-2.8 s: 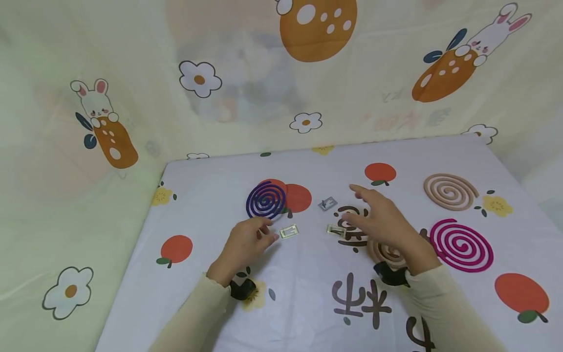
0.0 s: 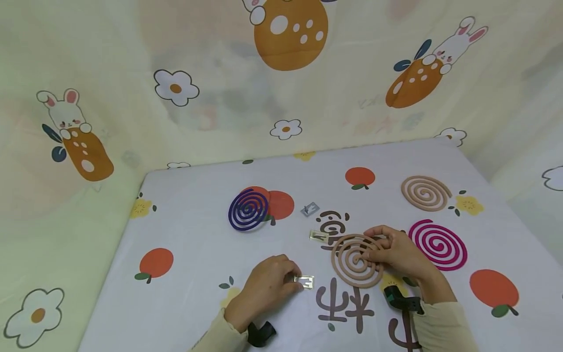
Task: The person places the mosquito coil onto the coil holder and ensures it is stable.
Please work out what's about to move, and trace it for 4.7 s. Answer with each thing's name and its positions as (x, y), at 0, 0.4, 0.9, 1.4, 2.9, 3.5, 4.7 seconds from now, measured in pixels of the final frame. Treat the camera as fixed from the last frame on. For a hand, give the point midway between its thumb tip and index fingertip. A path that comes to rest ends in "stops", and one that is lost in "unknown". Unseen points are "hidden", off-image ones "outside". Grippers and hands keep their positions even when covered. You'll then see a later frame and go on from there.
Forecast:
tan spiral mosquito coil: (357, 260) (356, 261) (352, 260) (344, 261) (339, 261) (327, 263) (309, 262)
left hand: (309, 278) (311, 280) (306, 284) (307, 294) (311, 290) (313, 286) (313, 284)
right hand: (370, 241) (368, 242) (364, 242) (356, 242) (352, 241) (340, 243) (319, 241)

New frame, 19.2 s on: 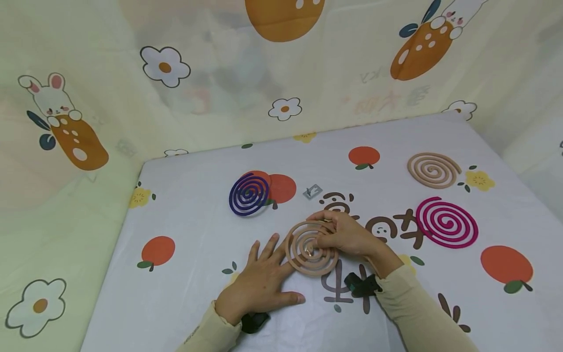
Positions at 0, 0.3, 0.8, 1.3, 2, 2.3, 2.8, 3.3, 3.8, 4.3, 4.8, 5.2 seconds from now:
tan spiral mosquito coil: (311, 248) (312, 249) (312, 249) (312, 249) (312, 250) (312, 250) (312, 251) (311, 252) (300, 248) (282, 242) (270, 238) (264, 238)
small gold metal coil holder: (313, 252) (313, 252) (313, 252) (313, 252) (313, 252) (313, 252) (313, 252) (314, 255) (302, 250) (285, 245) (273, 241) (268, 241)
right hand: (318, 230) (318, 230) (318, 231) (326, 233) (331, 243) (332, 242) (331, 245) (330, 246) (321, 242) (304, 236) (291, 231) (286, 231)

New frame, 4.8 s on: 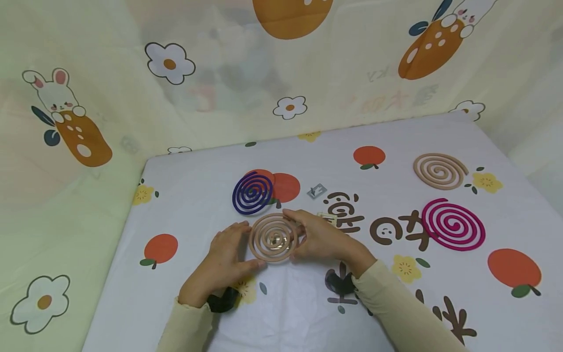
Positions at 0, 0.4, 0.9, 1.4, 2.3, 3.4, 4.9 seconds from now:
tan spiral mosquito coil: (274, 238) (268, 238) (263, 237) stops
left hand: (267, 244) (262, 242) (258, 243) (258, 245) (260, 244) (260, 243) (264, 227)
right hand: (295, 231) (290, 230) (286, 230) (284, 231) (284, 230) (284, 229) (288, 225)

